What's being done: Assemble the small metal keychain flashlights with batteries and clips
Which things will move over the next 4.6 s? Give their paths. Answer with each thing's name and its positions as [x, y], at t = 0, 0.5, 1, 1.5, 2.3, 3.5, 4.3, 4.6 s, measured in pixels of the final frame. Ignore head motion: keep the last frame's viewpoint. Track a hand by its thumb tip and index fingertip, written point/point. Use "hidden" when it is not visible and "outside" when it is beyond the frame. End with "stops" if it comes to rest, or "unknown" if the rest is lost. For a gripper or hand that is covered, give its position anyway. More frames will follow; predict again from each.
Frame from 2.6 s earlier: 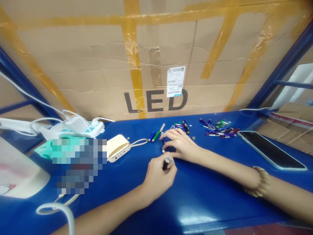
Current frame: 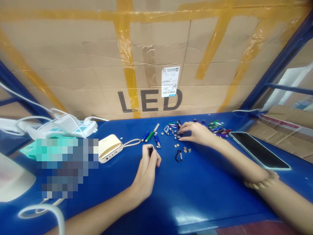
black metal flashlight: [151, 152] [160, 161] [159, 163] [167, 169] [164, 161] [171, 168] [152, 148] [155, 150]
silver flashlight end cap: [179, 137] [168, 148] [167, 156] [174, 165] [169, 156] [174, 167] [155, 143] [156, 145]
left hand: [154, 148]/[155, 156] [168, 157]/[170, 161] [169, 160]/[172, 161] [171, 168]/[174, 169] [166, 160]/[172, 157] [166, 166]/[171, 168] [159, 144]/[160, 149] [160, 145]/[161, 154]
right hand: [178, 137]/[177, 135] [170, 150]/[166, 145] [174, 157]/[166, 157] [175, 163]/[179, 170] [168, 154]/[174, 161] [174, 165]/[181, 174] [182, 159]/[175, 153] [175, 159]/[173, 154]

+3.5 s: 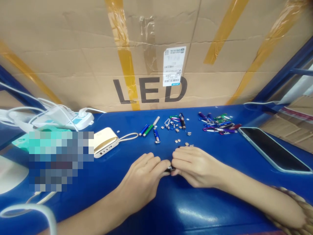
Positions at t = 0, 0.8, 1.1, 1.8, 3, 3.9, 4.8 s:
black metal flashlight: [169, 168] [148, 145] [151, 147] [149, 151] [152, 153] [150, 156] [156, 161]
black carabiner clip: hidden [180, 153] [174, 153] [168, 160] [169, 161] [166, 160] [167, 159]
silver flashlight end cap: [172, 168] [152, 139] [153, 142] [148, 142] [151, 146] [151, 148] [157, 157]
left hand: [163, 167]/[169, 168] [156, 141]/[158, 146] [157, 142]/[158, 152] [164, 149]/[154, 153] [163, 146]/[162, 157] [161, 153]/[153, 162] [160, 158]/[158, 167]
right hand: [172, 167]/[180, 176] [182, 157]/[175, 150] [174, 157]/[172, 151] [168, 165]/[166, 163] [167, 160]/[167, 163] [167, 165]/[162, 158] [166, 162]/[166, 164]

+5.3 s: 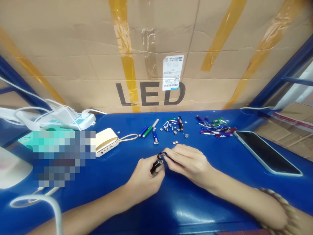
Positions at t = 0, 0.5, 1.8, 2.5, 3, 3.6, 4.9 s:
black metal flashlight: [156, 167] [154, 164] [212, 124] hidden hidden hidden hidden
blue metal flashlight: [155, 136] [155, 136] [155, 136] [155, 136] [159, 152] [148, 150] [153, 148]
left hand: [162, 167]/[153, 172] [160, 167]/[151, 169] [149, 150]/[154, 143] [151, 148]/[156, 145] [156, 149]/[162, 143] [153, 149]/[152, 156] [153, 143]/[156, 151]
right hand: [166, 159]/[162, 155] [166, 159]/[162, 155] [208, 123]/[211, 124] [162, 151]/[156, 141] [161, 154]/[156, 146] [160, 152]/[160, 152] [167, 146]/[161, 145]

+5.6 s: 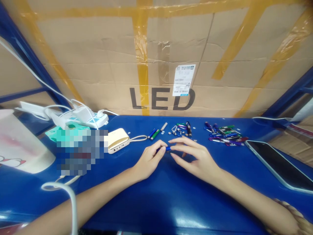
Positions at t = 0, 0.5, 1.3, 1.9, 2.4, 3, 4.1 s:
silver button battery: hidden [184, 147] [173, 149] hidden hidden hidden hidden
silver button battery: hidden hidden hidden [193, 151] [186, 150] [176, 149] hidden
left hand: [166, 146]/[167, 151] [165, 146]/[165, 144] [168, 151]/[170, 152] [164, 146]/[165, 146] [165, 148]/[166, 147] [168, 151]/[170, 151] [167, 148]/[168, 147]
right hand: [174, 155]/[168, 151] [185, 149]/[184, 145] [179, 151]/[173, 153] [194, 153]/[193, 149] [187, 152]/[182, 147] [182, 150]/[176, 150] [189, 153]/[187, 146]

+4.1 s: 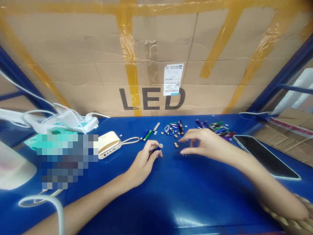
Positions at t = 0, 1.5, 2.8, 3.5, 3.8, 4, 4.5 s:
blue metal flashlight: [156, 149] [161, 158] [161, 152] [153, 153] [161, 166] stops
silver flashlight end cap: [184, 154] [170, 157] [167, 152] [159, 148] [165, 163] [165, 167] [163, 164]
left hand: [158, 149]/[160, 148] [162, 159]/[164, 159] [162, 154]/[166, 154] [158, 152]/[159, 151] [164, 167]/[164, 166] [163, 169]/[163, 170] [161, 166]/[163, 169]
right hand: [180, 153]/[178, 145] [170, 158]/[170, 159] [169, 147]/[172, 160] [191, 131]/[185, 129] [185, 130]/[180, 125] [187, 126]/[181, 122] [177, 124]/[173, 125]

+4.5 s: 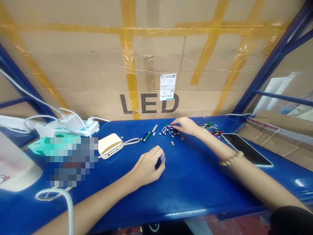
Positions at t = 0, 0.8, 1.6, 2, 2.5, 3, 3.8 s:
blue metal flashlight: [159, 162] [152, 151] [148, 149] [150, 148] [147, 147] [148, 152] [155, 154]
blue carabiner clip: [171, 127] [171, 133] [162, 151] [163, 149] [163, 149] [161, 148] [159, 145]
silver flashlight end cap: [163, 159] [153, 145] [149, 144] [151, 142] [146, 140] [149, 145] [157, 148]
left hand: [161, 161]/[163, 163] [162, 148]/[157, 150] [159, 145]/[152, 149] [160, 145]/[154, 149] [158, 145]/[152, 147] [158, 147]/[153, 150] [162, 153]/[160, 157]
right hand: [173, 126]/[170, 126] [169, 134]/[170, 136] [163, 150]/[159, 150] [163, 151]/[161, 152] [164, 156]/[157, 142] [163, 151]/[160, 149] [163, 149]/[157, 147]

